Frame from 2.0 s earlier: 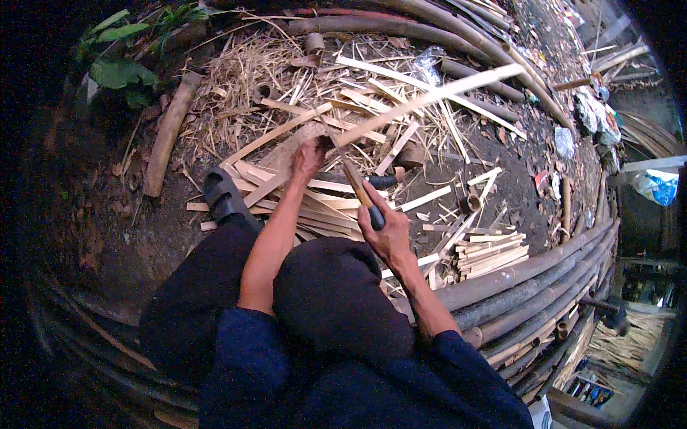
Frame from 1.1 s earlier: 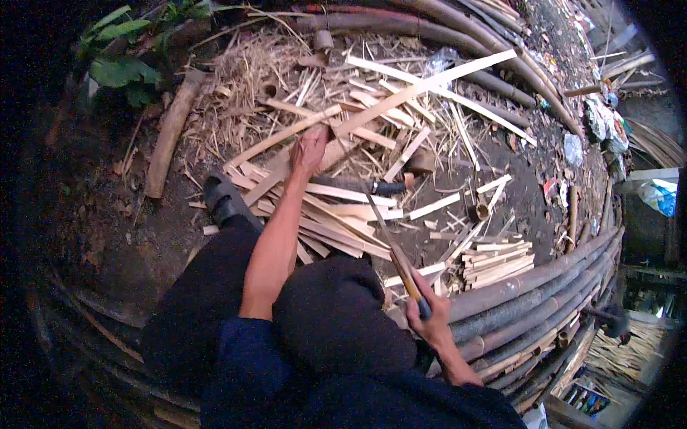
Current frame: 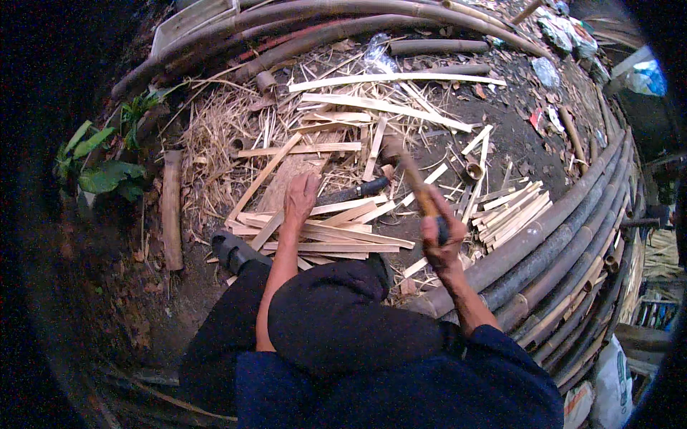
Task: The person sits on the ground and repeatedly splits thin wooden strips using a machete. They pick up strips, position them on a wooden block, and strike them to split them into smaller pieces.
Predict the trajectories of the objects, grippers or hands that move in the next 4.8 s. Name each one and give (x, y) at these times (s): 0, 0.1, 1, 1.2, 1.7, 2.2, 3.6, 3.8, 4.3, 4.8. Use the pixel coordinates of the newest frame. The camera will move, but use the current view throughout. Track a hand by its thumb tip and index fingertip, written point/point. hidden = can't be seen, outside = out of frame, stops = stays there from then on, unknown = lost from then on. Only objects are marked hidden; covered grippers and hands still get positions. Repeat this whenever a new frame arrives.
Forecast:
hand saw: (416, 184) (455, 187) (444, 200) stops
long bamboo strip: (386, 108) (386, 108) (386, 108) (367, 104) (370, 77) (250, 200) (247, 245) (271, 221) (231, 187) (266, 209)
cut bamboo slat: (266, 232) (266, 232) (266, 232) (266, 232) (266, 232) (266, 232) (235, 231) (241, 239) (194, 256) (231, 229)
left hand: (317, 177)/(314, 173) (314, 177)/(305, 165) (224, 254)/(221, 246) (235, 268)/(234, 263) (234, 239)/(234, 233) (183, 250)/(188, 243) (204, 268)/(200, 270) (202, 269)/(199, 272) (167, 282)/(162, 287) (207, 257)/(205, 256)
right hand: (425, 219)/(434, 190) (453, 215)/(466, 193) (422, 124)/(415, 106) (430, 119)/(424, 109) (407, 103)/(402, 95) (280, 194)/(252, 195) (277, 219)/(266, 202) (282, 220)/(273, 211) (254, 196)/(223, 184) (269, 206)/(256, 201)

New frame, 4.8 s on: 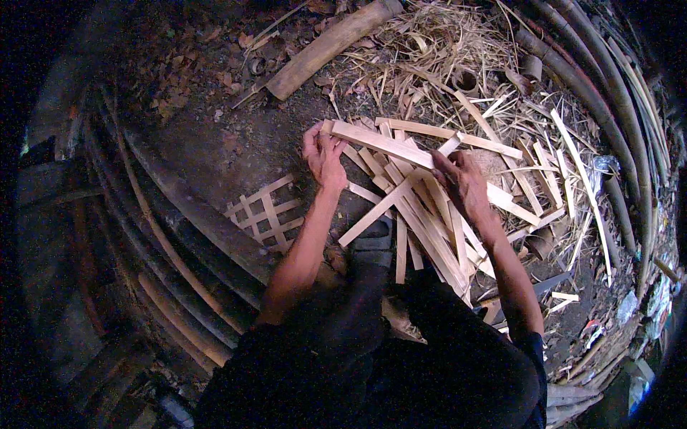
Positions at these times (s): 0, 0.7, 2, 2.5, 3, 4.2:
hand saw: (540, 287) (540, 287) (514, 298) (534, 334) (593, 312) (503, 248)
long bamboo strip: (429, 163) (436, 171) (507, 164) (512, 163) (485, 155) (512, 161)
left hand: (324, 131)/(320, 125) (321, 131)/(314, 128) (498, 185)/(499, 168) (513, 187)/(513, 172) (509, 175)/(513, 155) (504, 162)/(498, 159)
right hand: (442, 172)/(438, 153) (424, 177)/(417, 149) (462, 307)/(486, 300) (504, 352)/(505, 352) (536, 378)/(537, 371) (488, 304)/(512, 288)

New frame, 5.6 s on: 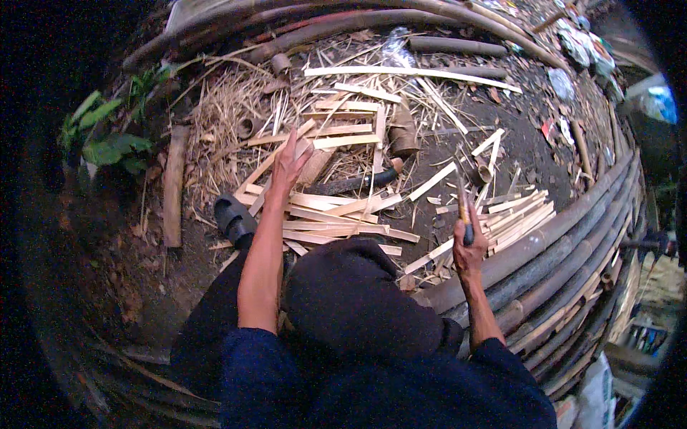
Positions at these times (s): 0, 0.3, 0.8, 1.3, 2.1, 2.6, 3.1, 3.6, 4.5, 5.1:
hand saw: (463, 195) (429, 170) (429, 170) (429, 170) (429, 170) (429, 170) (429, 170) (429, 170) (429, 170) (430, 181)
long bamboo strip: (298, 156) (309, 148) (279, 162) (316, 180) hidden hidden hidden hidden hidden hidden
long pale bamboo strip: (413, 72) (413, 72) (413, 72) (414, 75) (289, 148) (291, 164) (290, 164) (290, 161) (349, 84) (389, 98)
cut bamboo slat: hidden hidden hidden hidden hidden (284, 218) (229, 198) (230, 198) (253, 236) hidden
left hand: (312, 151)/(293, 126) (324, 144)/(315, 118) (318, 99)/(306, 79) (231, 216)/(232, 206) (198, 202)/(199, 197) (201, 228)/(196, 228) (197, 226)/(196, 222) (199, 227)/(196, 224) (296, 154)/(288, 139) (334, 159)/(327, 154)
right hand: (459, 222)/(472, 203) (375, 194)/(401, 160) (396, 229)/(397, 217) (367, 79)/(366, 76) (273, 185)/(257, 173) (343, 182)/(325, 174) (272, 179)/(258, 170) (267, 183)/(252, 171) (236, 194)/(229, 187) (416, 232)/(418, 219)

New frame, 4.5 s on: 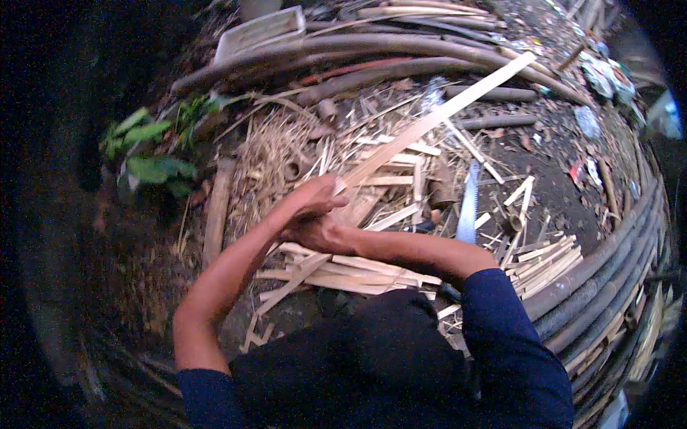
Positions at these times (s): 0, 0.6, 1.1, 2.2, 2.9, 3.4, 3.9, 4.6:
hand saw: (467, 220) (474, 235) (473, 238) (406, 256) (428, 285) (423, 276) (421, 267) (491, 240)
long pale bamboo strip: (403, 139) (452, 162) (444, 162) (418, 160) (422, 158) (411, 158) (453, 168) (453, 168)
left hand: (350, 202)/(342, 187) (384, 209)/(377, 204) (377, 214)/(374, 204) (366, 202)/(361, 201) (364, 192)/(363, 197) (361, 195)/(360, 205) (359, 192)/(353, 199) (318, 152)/(310, 136)
right hand: (288, 232)/(281, 225) (454, 281)/(456, 269) (458, 298)/(467, 283) (423, 288)/(425, 263) (450, 327)/(452, 301) (445, 314)/(446, 289) (439, 309)/(444, 284) (472, 272)/(488, 257)

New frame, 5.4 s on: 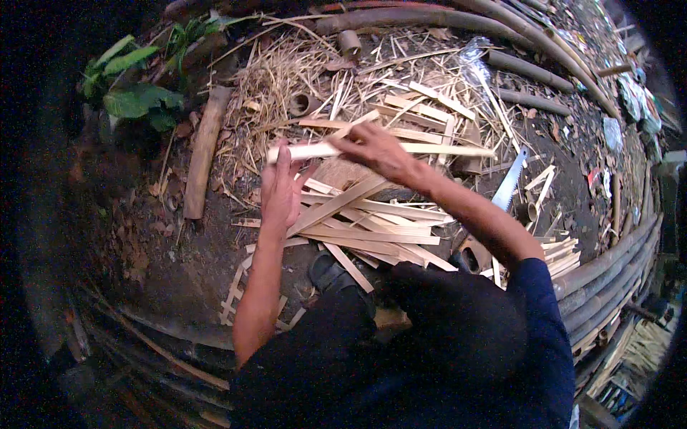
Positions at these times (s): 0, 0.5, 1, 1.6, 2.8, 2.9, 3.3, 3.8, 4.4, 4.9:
hand saw: (502, 198) (502, 198) (502, 198) (502, 198) (502, 198) (502, 198) (502, 198) (493, 213) (528, 235) (445, 219)
long pale bamboo strip: (381, 148) (342, 173) (325, 178) (332, 172) (374, 147) (390, 141) (404, 117) (372, 145) (377, 152) (368, 154)
flat bamboo slat: (333, 206) (334, 205) (295, 188) (297, 187) (315, 233) (327, 235) (372, 222) stops
left hand: (280, 158)/(286, 148) (236, 207)/(239, 203) (243, 210)/(242, 205) (240, 211)/(239, 207) (368, 165)/(351, 138) (383, 164)/(360, 152) (388, 131)/(368, 129) (360, 158)/(347, 154) (376, 153)/(369, 145) (370, 137)/(365, 145)
right hand: (363, 149)/(345, 132) (357, 208)/(339, 197) (354, 181)/(336, 169) (331, 188)/(319, 174) (354, 170)/(348, 169) (360, 168)/(356, 166) (352, 187)/(359, 173) (457, 264)/(463, 254) (509, 273)/(512, 271) (455, 260)/(472, 233)

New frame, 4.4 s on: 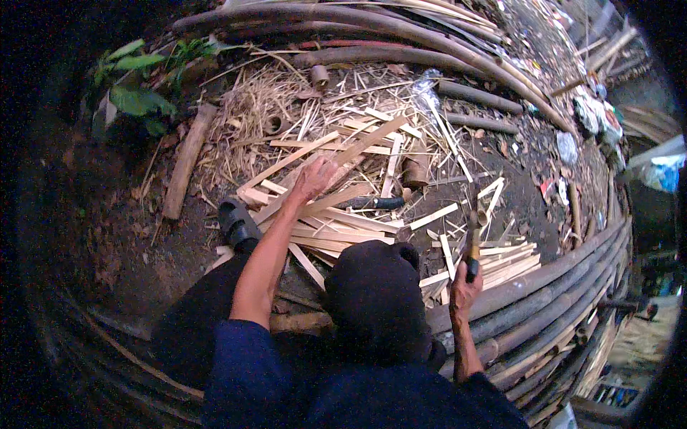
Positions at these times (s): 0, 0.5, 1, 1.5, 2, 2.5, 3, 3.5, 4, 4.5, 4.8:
hand saw: (473, 231) (390, 207) (351, 205) (383, 229) (362, 221) (345, 191) (334, 182) (454, 236) (432, 201) stops
long pale bamboo strip: (333, 164) (327, 169) (322, 160) (336, 156) (320, 159) (318, 154) (276, 186) (294, 179) hidden hidden hidden
tan bamboo slat: (288, 160) (288, 160) (288, 160) (288, 160) (288, 160) (288, 160) (288, 160) (288, 160) (288, 160) (288, 160) (280, 172)
left hand: (332, 166)/(327, 161) (328, 155)/(324, 164) (307, 149)/(311, 158) (298, 151)/(297, 159) (304, 145)/(301, 152) (308, 145)/(307, 150) (298, 141)/(296, 147) (323, 170)/(314, 152) (317, 95)/(313, 81) (279, 246)/(284, 249) (279, 249)/(285, 251)
right hand: (459, 266)/(463, 266) (396, 237)/(409, 213) (373, 261)/(375, 235) (386, 269)/(385, 242) (389, 282)/(392, 254) (372, 237)/(374, 212) (354, 221)/(356, 196) (448, 246)/(460, 231) (359, 178)/(360, 167) (317, 152)/(309, 140) (310, 162)/(306, 149)

